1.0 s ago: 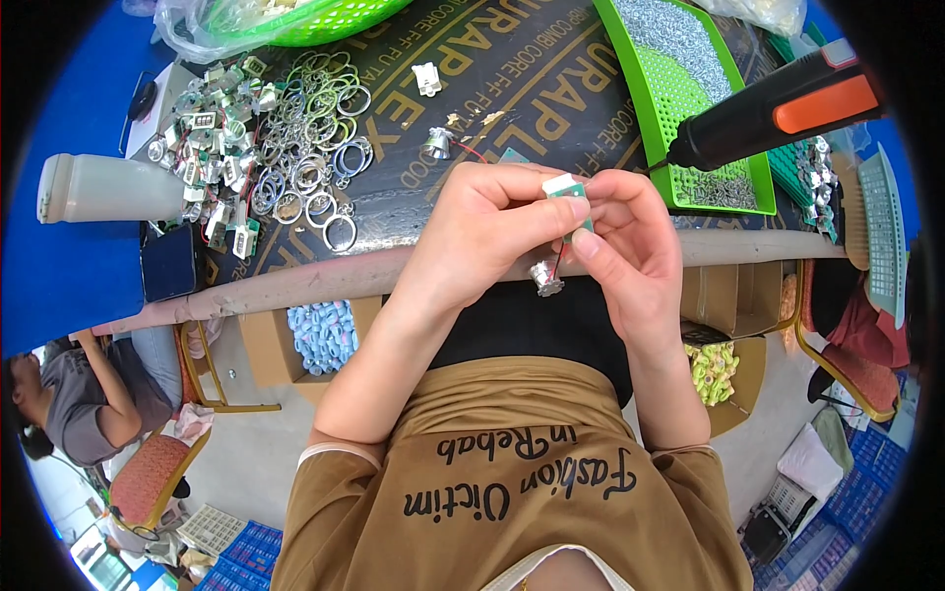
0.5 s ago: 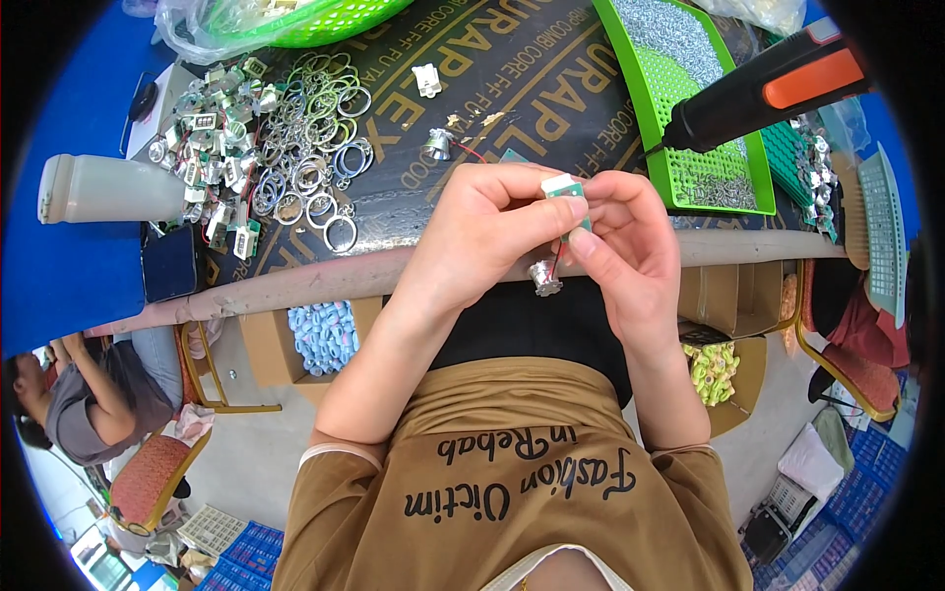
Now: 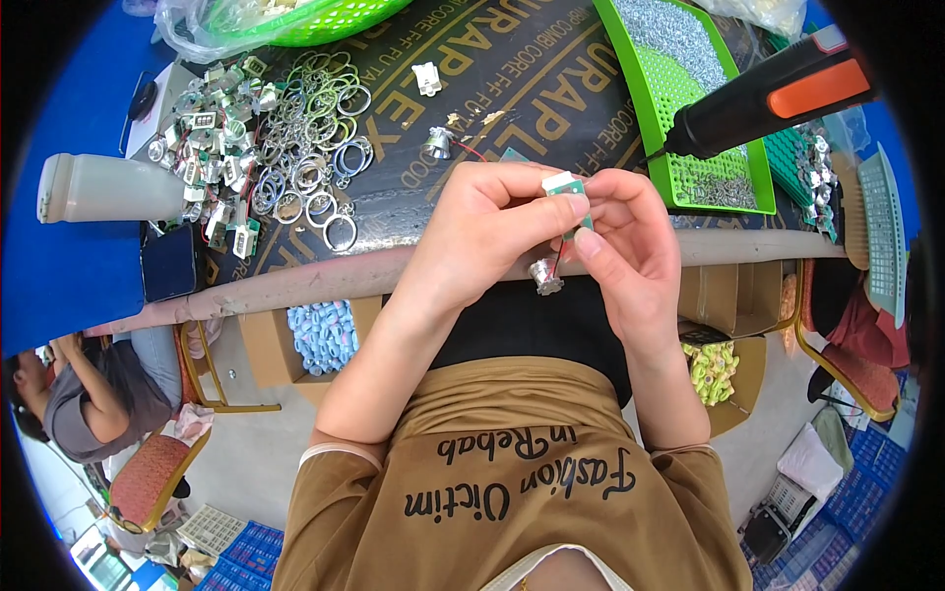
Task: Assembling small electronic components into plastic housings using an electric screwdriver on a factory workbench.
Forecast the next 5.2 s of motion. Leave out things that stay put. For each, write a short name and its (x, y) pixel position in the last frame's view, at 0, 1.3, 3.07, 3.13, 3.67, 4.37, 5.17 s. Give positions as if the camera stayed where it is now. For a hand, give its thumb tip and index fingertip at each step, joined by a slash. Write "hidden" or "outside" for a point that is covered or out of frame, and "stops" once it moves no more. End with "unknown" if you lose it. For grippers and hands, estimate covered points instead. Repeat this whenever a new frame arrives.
green circuit board with white battery holder and wired LED: (569, 202) (532, 213) (540, 247) (540, 247) (537, 246) (540, 248) (543, 231)
left hand: (578, 197)/(590, 203) (529, 219)/(533, 172) (527, 263)/(477, 194) (527, 263)/(477, 194) (531, 261)/(476, 198) (531, 261)/(473, 196) (550, 247)/(522, 141)
right hand: (582, 238)/(589, 187) (550, 236)/(553, 197) (547, 265)/(550, 225) (547, 265)/(550, 225) (545, 266)/(547, 225) (545, 268)/(549, 225) (566, 241)/(554, 218)

